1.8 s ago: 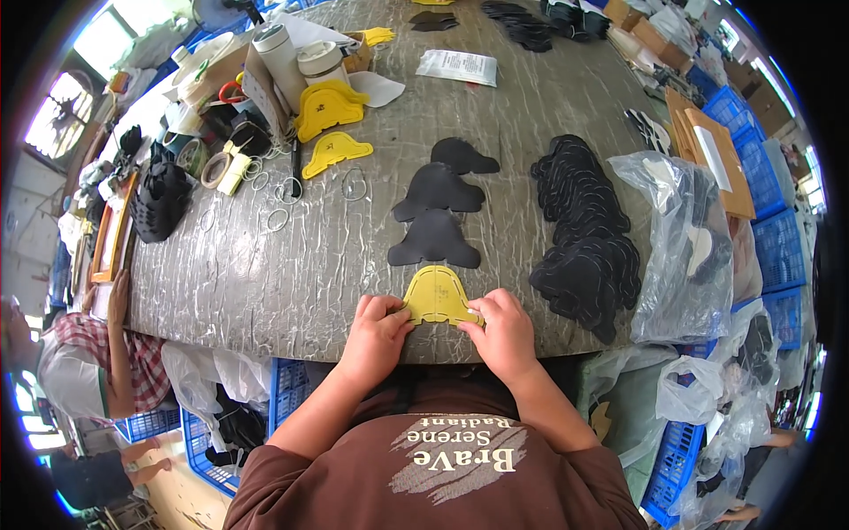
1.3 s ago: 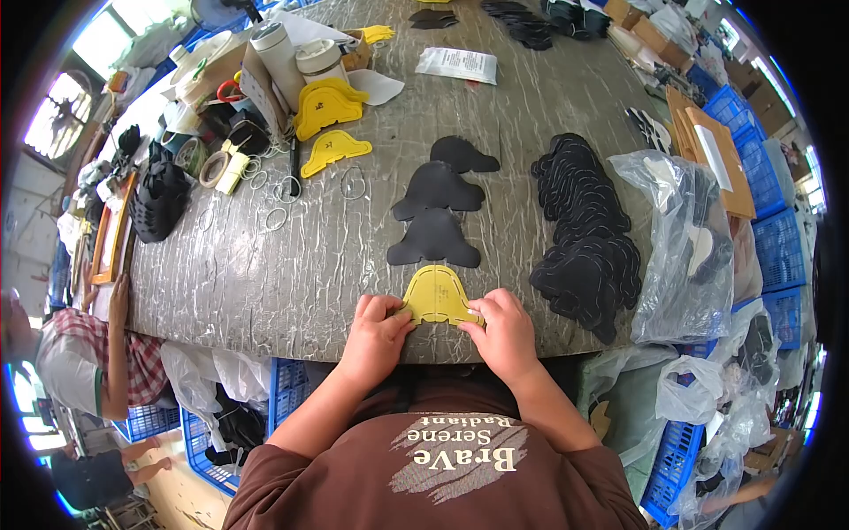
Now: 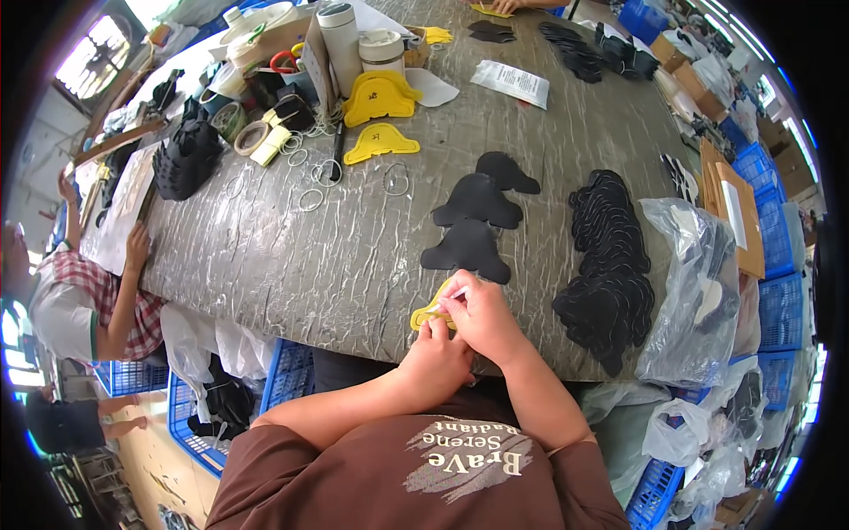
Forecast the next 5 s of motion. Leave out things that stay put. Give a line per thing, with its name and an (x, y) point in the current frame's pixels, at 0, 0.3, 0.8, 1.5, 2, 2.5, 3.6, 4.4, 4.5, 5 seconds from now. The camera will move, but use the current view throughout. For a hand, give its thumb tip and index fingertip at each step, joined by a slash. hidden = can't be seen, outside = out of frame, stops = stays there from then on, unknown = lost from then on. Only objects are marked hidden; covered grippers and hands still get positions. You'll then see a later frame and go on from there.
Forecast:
yellow slotted template: (439, 303) (449, 306) (455, 305) (457, 304) (458, 303) (459, 303) stops
white marking pen: (450, 297) (465, 282) (480, 267) (489, 270) (504, 286) (511, 326) (493, 338) (450, 326) (460, 323) (490, 317)
right hand: (441, 299)/(446, 299) (455, 283)/(460, 283) (471, 265)/(476, 267) (485, 268)/(490, 269) (498, 285)/(504, 286) (504, 328)/(513, 328) (483, 338)/(492, 338) (445, 327)/(453, 325) (455, 323)/(462, 322) (476, 319)/(487, 320)

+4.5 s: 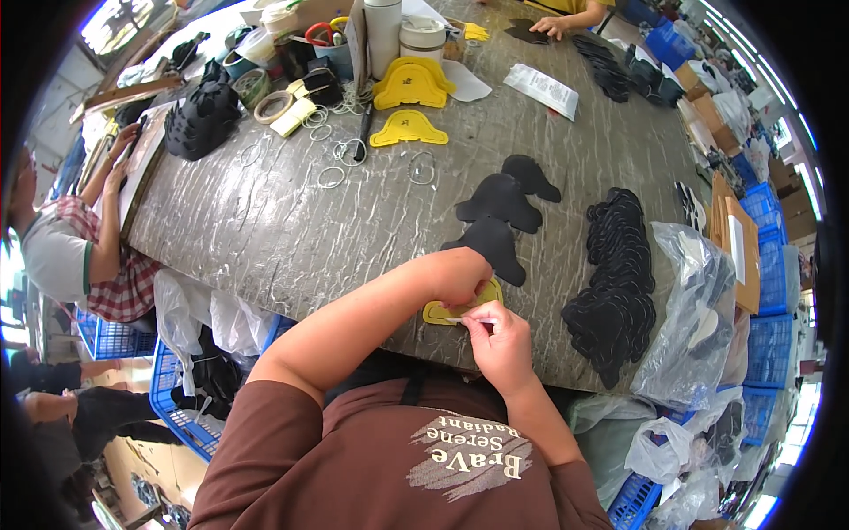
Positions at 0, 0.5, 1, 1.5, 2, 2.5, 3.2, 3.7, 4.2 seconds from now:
yellow slotted template: (475, 299) (473, 305) (473, 307) (475, 307) (474, 306) (444, 256) (412, 235) (464, 294) (466, 292)
white marking pen: (471, 319) (501, 317) (505, 322) (521, 334) (545, 305) (492, 293) (518, 261) (502, 311) (496, 316)
black bell-shaped fabric piece: hidden hidden hidden hidden hidden (458, 318) (601, 328) stops
black bell-shaped fabric piece: (492, 246) (492, 246) (492, 246) (492, 246) (492, 246) (492, 246) (497, 248) (505, 290) hidden
left hand: (465, 309)/(466, 297) (464, 306)/(465, 297) (466, 305)/(464, 297) (464, 305)/(463, 298) (469, 296)/(471, 273) (421, 223)/(418, 216) (409, 210)/(412, 208) (456, 263)/(454, 252) (429, 317)/(435, 296)
right hand: (465, 319)/(473, 319) (487, 318)/(498, 319) (493, 320)/(502, 322) (512, 331)/(519, 334) (544, 308)/(538, 300) (484, 314)/(492, 298) (503, 285)/(524, 264) (481, 332)/(500, 308) (483, 330)/(497, 312)

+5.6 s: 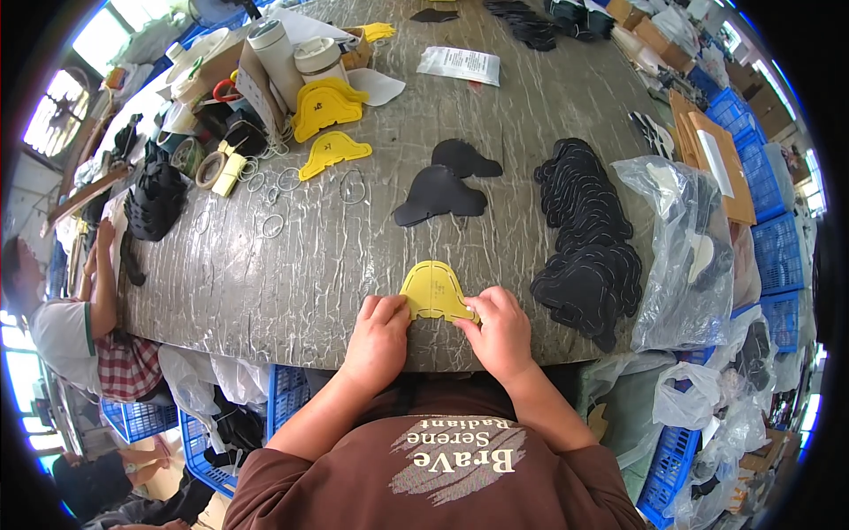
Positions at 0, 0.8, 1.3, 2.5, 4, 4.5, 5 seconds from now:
white marking pen: (470, 309) (477, 285) (422, 287) (449, 248) (480, 281) (507, 318) (496, 326)
right hand: (459, 325)/(467, 305) (470, 288)/(476, 285) (416, 290)/(420, 285) (446, 248)/(450, 245) (478, 283)/(483, 283) (502, 319)/(509, 320) (490, 326)/(498, 327)

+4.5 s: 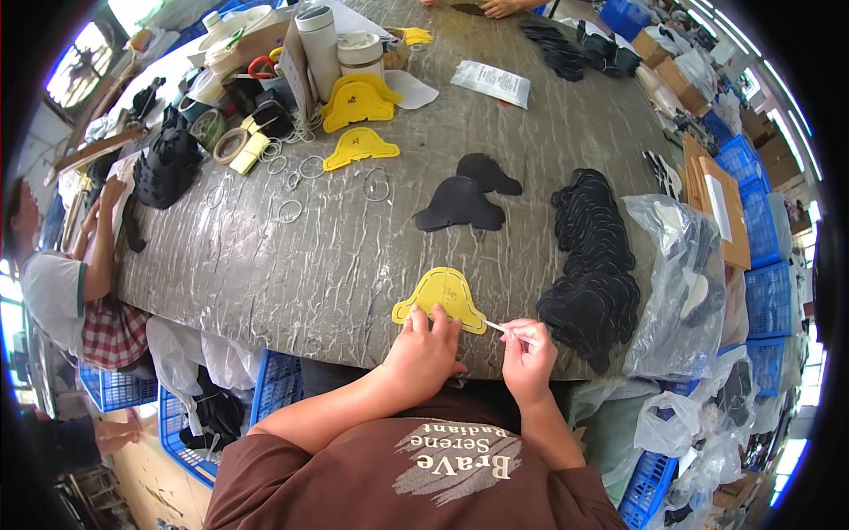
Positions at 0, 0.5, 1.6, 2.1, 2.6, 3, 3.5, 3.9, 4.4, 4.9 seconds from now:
yellow slotted template: (442, 295) (442, 296) (447, 291) (443, 299) (444, 300) (444, 300) (445, 299) (446, 299) (435, 300) (390, 258)
white marking pen: (509, 331) (499, 338) (430, 318) (469, 308) (470, 315) (468, 312) (482, 316) (500, 325) (499, 284) hidden
black bell-shaped fabric piece: hidden hidden hidden hidden hidden hidden hidden hidden (449, 277) (432, 307)
left hand: (456, 370)/(450, 322) (449, 353)/(439, 322) (433, 300)/(433, 291) (432, 301)/(429, 293) (433, 304)/(429, 294) (433, 303)/(430, 294) (432, 301)/(428, 293) (433, 303)/(427, 295) (417, 280)/(414, 269) (367, 242)/(369, 231)
right hand: (505, 332)/(512, 333) (493, 338)/(502, 339) (418, 320)/(429, 319) (458, 308)/(469, 309) (460, 315)/(471, 316) (459, 311)/(467, 311) (474, 316)/(483, 315) (497, 322)/(505, 322) (503, 290)/(494, 281) (451, 308)/(462, 288)

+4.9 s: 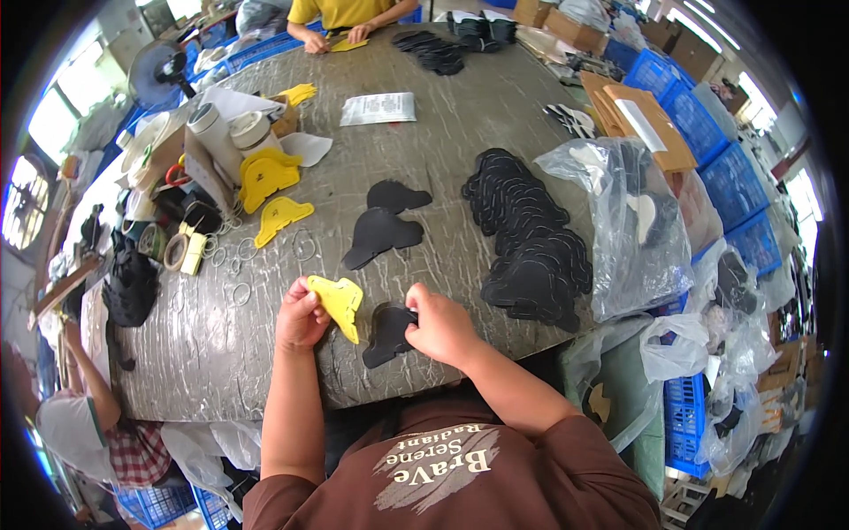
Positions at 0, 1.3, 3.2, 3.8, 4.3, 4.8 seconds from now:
yellow slotted template: (338, 303) (376, 328) (388, 325) (386, 326) (371, 330) (371, 329)
white marking pen: hidden (424, 316) (420, 329) (419, 304) (374, 325) (374, 322)
black bell-shaped fabric piece: (390, 333) (524, 287) stops
black bell-shaped fabric piece: (379, 233) (405, 317) hidden hidden hidden hidden
left hand: (313, 297)/(312, 287) (360, 303)/(356, 295) (368, 360)/(368, 344) (424, 386)/(403, 344) stops
right hand: (410, 328)/(412, 306) (415, 348)/(422, 317) (420, 349)/(422, 329) (411, 315)/(414, 307) (369, 326)/(372, 321) (372, 322)/(373, 317)

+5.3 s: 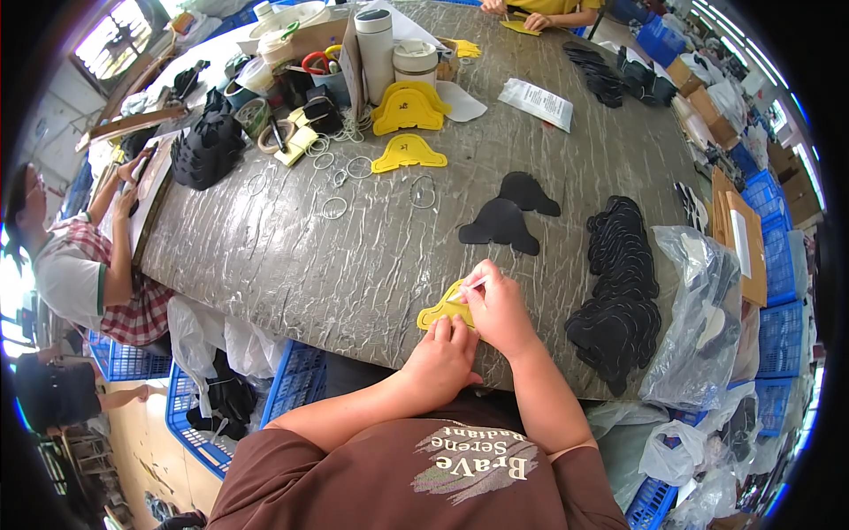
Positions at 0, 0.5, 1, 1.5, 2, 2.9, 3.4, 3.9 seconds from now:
white marking pen: (470, 286) (486, 273) (497, 274) (505, 282) (514, 312) (518, 334) (520, 354) (510, 342)
left hand: (473, 380)/(467, 330) (474, 381)/(470, 330) (474, 380)/(469, 332) (473, 380)/(469, 332) (472, 380)/(469, 332) (471, 380)/(469, 331) (472, 379)/(470, 331) (459, 312)/(456, 296)
right hand: (467, 286)/(472, 282) (479, 272)/(485, 269) (493, 273)/(499, 269) (502, 281)/(509, 278) (509, 313)/(518, 310) (513, 334)/(520, 333) (515, 353)/(524, 356) (503, 339)/(510, 342)

